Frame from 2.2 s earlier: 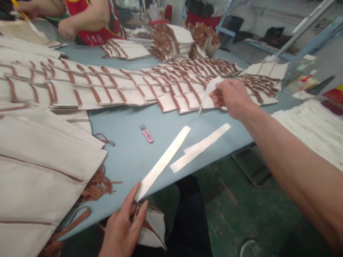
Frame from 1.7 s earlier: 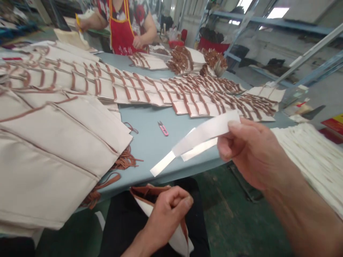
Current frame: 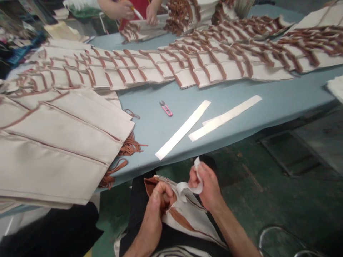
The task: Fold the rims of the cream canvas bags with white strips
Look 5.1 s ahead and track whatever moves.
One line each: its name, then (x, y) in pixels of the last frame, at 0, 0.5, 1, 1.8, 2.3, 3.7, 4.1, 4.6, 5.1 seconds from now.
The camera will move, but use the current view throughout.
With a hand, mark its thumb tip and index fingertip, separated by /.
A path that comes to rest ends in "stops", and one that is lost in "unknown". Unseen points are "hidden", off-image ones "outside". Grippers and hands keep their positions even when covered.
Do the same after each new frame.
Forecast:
cream canvas bag with brown lining: (183, 213) (172, 215) (175, 192) (170, 194) (169, 192) (168, 203) (164, 216) (169, 208) (168, 202)
white strip: (192, 188) (184, 195) (183, 194) (180, 190) (181, 189) (169, 212) (164, 248) (163, 239) (158, 227)
left hand: (155, 188)/(171, 201) (165, 222)/(162, 237) (172, 186)/(176, 198) (160, 185)/(172, 191) (169, 181)/(169, 192) (156, 193)/(157, 209) (150, 210)/(157, 232) (146, 204)/(155, 214) (142, 204)/(157, 207)
right hand: (197, 165)/(195, 180) (186, 184)/(187, 196) unknown

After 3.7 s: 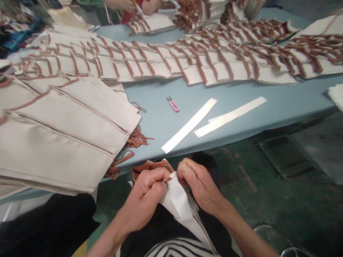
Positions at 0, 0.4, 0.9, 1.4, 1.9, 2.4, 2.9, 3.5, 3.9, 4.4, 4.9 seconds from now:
cream canvas bag with brown lining: (169, 196) (167, 213) (169, 205) (167, 197) (165, 198) (162, 196) (156, 200) (165, 201) (180, 196) (187, 199) (188, 202)
white strip: (180, 200) (181, 228) (177, 222) (172, 211) (170, 235) (164, 229) (166, 221) (171, 219) (185, 229) (180, 223) (182, 239)
left hand: (166, 182)/(168, 196) (165, 195)/(172, 215) (160, 190)/(169, 199) (156, 190)/(172, 192) (169, 192)/(172, 204) (157, 203)/(171, 198) (164, 188)/(154, 202) (174, 191)/(157, 204) (186, 193)/(166, 210) (184, 192)/(162, 205) (181, 205)/(161, 214)
right hand: (181, 165)/(186, 181) (167, 200)/(174, 189) (176, 189)/(195, 194) (175, 182)/(190, 193) (179, 211)/(190, 214) (176, 198)/(186, 206) (177, 186)/(180, 202) (179, 186)/(182, 202) (192, 194)/(202, 208) (190, 190)/(193, 203) (186, 191)/(193, 201)

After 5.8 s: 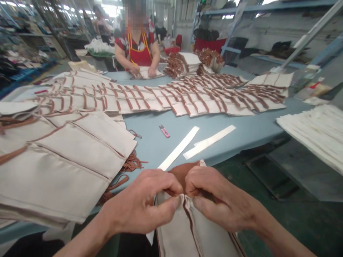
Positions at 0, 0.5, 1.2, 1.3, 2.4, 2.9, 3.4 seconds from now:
cream canvas bag with brown lining: (185, 221) (181, 227) (177, 228) (173, 231) (168, 233) (175, 220) (175, 215)
left hand: (172, 196)/(176, 203) (175, 203)/(175, 216) (179, 222)/(171, 224) (180, 224)/(170, 226) (162, 196)/(158, 211) (171, 200)/(177, 204) (169, 196)/(169, 206)
right hand: (199, 194)/(203, 203) (178, 211)/(192, 208) (180, 206)/(193, 213) (180, 209)/(188, 215) (176, 200)/(177, 201) (182, 205)/(185, 205) (185, 203)/(188, 210)

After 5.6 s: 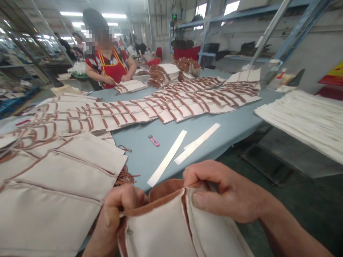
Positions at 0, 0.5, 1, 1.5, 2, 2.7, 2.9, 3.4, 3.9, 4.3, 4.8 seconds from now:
cream canvas bag with brown lining: (171, 225) (201, 240) (183, 240) (181, 239) (183, 241) (176, 246) (171, 240) (177, 233) (179, 228) (178, 225) (175, 227)
left hand: (113, 207)/(127, 222) (177, 210)/(178, 217) (172, 222)/(170, 232) (168, 216)/(172, 226) (167, 213)/(167, 229) (171, 226)/(160, 232) (164, 218)/(161, 229) (172, 207)/(172, 215) (169, 200)/(167, 207) (163, 202)/(168, 208) (161, 210)/(171, 206)
right hand: (187, 200)/(197, 202) (199, 210)/(201, 215) (181, 222)/(189, 217) (179, 215)/(184, 225) (182, 216)/(184, 226) (176, 224)/(182, 232) (178, 215)/(183, 224) (186, 203)/(182, 209) (180, 200)/(186, 202) (177, 202)/(180, 205) (175, 207)/(176, 212)

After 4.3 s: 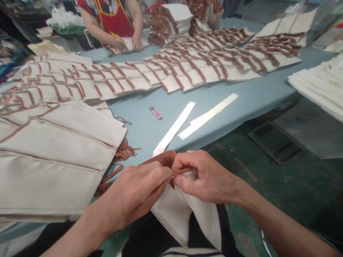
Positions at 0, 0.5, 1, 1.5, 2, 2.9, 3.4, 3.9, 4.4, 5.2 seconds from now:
cream canvas bag with brown lining: (180, 203) (176, 204) (172, 192) (173, 192) (165, 193) (173, 202) (186, 217) (193, 212) (194, 206) (177, 205)
left hand: (163, 179)/(169, 186) (160, 188)/(172, 182) (164, 194)/(172, 193) (163, 188)/(169, 189) (166, 195)/(160, 202) (156, 213)/(134, 213) (164, 221)/(149, 212) (172, 194)/(173, 194) (178, 181)/(175, 188) (177, 200)/(173, 204)
right hand: (179, 179)/(183, 182) (177, 184)/(177, 189) (181, 183)/(183, 193) (184, 185)/(184, 193) (178, 185)/(176, 196) (178, 171)/(179, 176) (205, 177)/(217, 185) (194, 171)/(202, 179) (194, 166)/(200, 172) (177, 189)/(186, 193)

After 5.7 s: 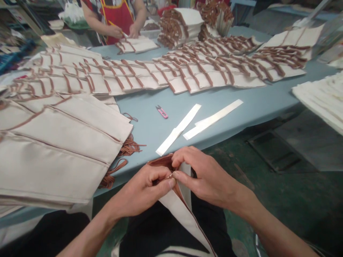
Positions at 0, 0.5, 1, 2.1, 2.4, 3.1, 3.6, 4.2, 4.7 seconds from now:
cream canvas bag with brown lining: (180, 200) (185, 186) (180, 195) (155, 186) (157, 183) (162, 180) (168, 183) (172, 184) (178, 181)
left hand: (177, 180)/(167, 196) (182, 169)/(180, 188) (184, 181)/(175, 198) (147, 166)/(147, 182) (151, 170)/(146, 185) (158, 162)/(158, 154) (161, 163)/(164, 155) (161, 159)/(164, 161) (166, 150)/(166, 157)
right hand: (178, 173)/(178, 174) (187, 179)/(194, 190) (185, 190)/(193, 202) (159, 172)/(162, 179) (160, 157)/(163, 152) (165, 147)/(166, 155) (167, 146)/(167, 153) (167, 148)/(165, 152) (167, 150)/(165, 151)

